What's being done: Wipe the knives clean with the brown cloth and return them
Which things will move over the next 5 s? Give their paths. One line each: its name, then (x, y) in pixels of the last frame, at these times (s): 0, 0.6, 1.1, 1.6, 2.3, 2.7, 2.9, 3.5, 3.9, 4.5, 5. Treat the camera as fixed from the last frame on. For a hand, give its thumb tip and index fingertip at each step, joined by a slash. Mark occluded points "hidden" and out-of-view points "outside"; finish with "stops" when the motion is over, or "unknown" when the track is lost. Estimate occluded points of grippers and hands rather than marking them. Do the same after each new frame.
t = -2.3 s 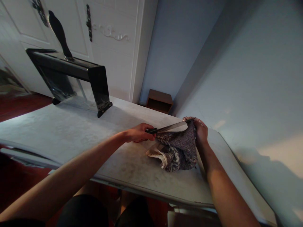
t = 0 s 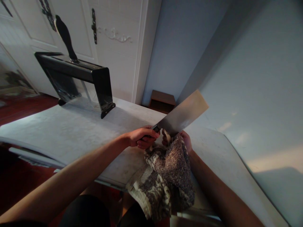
black-handled cleaver: (176, 120) (169, 112) (167, 117) (181, 119) (171, 116) (182, 122) (182, 123) (170, 132) (171, 130) (170, 127) (168, 123)
brown patterned cloth: (168, 171) (168, 169) (173, 161) (168, 167) (168, 171) (165, 173) (165, 175) (174, 167) (179, 160) (179, 157) (176, 162)
left hand: (158, 137)/(147, 137) (156, 131)/(151, 131) (162, 132)/(154, 133) (167, 140)/(157, 140) (162, 137)/(156, 134) (163, 145)/(157, 142) (162, 145)/(154, 143) (160, 147)/(156, 143) (159, 146)/(155, 141) (159, 144)/(155, 139) (159, 141)/(156, 136)

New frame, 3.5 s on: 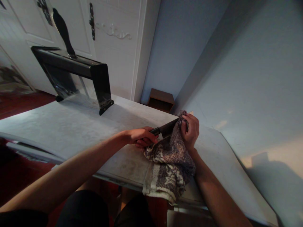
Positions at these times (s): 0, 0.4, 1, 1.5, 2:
black-handled cleaver: (168, 128) (169, 126) (168, 124) (166, 119) (164, 114)
brown patterned cloth: (171, 161) (176, 155) (176, 153) (173, 158) (168, 168)
left hand: (157, 143)/(154, 139) (157, 142)/(153, 137) (156, 140)/(153, 135) (156, 136)/(154, 132) (157, 133)/(154, 129)
right hand: (184, 122)/(181, 116) (193, 120)/(191, 116) (190, 121)/(190, 120) (179, 123)/(177, 123) (170, 126)/(168, 126)

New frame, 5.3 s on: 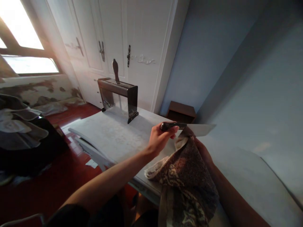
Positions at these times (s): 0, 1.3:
black-handled cleaver: (188, 129) (95, 65)
left hand: (178, 128)/(177, 127) (105, 19)/(102, 20)

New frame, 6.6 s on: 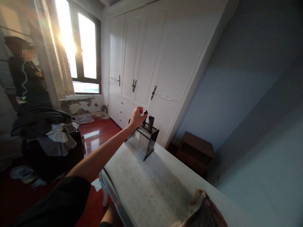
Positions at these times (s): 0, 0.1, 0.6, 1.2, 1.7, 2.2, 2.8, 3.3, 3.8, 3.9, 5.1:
black-handled honing steel: (144, 120) (144, 120) (145, 108) (147, 84) (185, 141) (209, 213) (210, 213) (210, 197) (211, 195) (213, 200) (219, 205)

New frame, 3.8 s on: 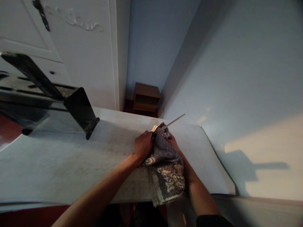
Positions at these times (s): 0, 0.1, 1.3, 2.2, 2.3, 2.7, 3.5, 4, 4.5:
brown patterned cloth: (165, 165) (165, 169) (166, 168) (165, 176) (165, 176) (166, 177) (165, 169) (165, 165) (165, 160)
black-handled honing steel: (161, 129) (163, 132) (166, 133) (167, 133) (167, 133) (167, 133) (166, 134) (158, 135) (156, 132)
left hand: (151, 138)/(153, 135) (152, 139)/(154, 135) (158, 139)/(157, 136) (163, 142)/(159, 145) (162, 142)/(157, 146) (159, 143)/(157, 142) (160, 142)/(155, 138) (151, 131)/(145, 142) (146, 132)/(141, 132)
right hand: (162, 137)/(161, 132) (164, 138)/(164, 136) (173, 133)/(172, 134) (166, 140)/(164, 135) (165, 140)/(163, 135) (164, 138)/(163, 132) (172, 133)/(172, 129) (176, 131)/(175, 128) (179, 131)/(179, 128)

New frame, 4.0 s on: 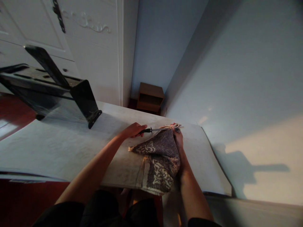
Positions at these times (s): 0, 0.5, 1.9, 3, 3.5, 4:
brown patterned cloth: (160, 159) (161, 155) (155, 163) stops
black-handled honing steel: (154, 130) (153, 127) (163, 129) (164, 126) (164, 129) (165, 130)
left hand: (148, 126)/(142, 136) (143, 126)/(139, 127) (151, 128)/(148, 133) (152, 130)/(155, 127) (151, 134)/(152, 130) (150, 133)/(153, 130)
right hand: (172, 127)/(173, 125) (176, 127)/(177, 125) (160, 132)/(158, 130) (162, 128)/(160, 128) unknown

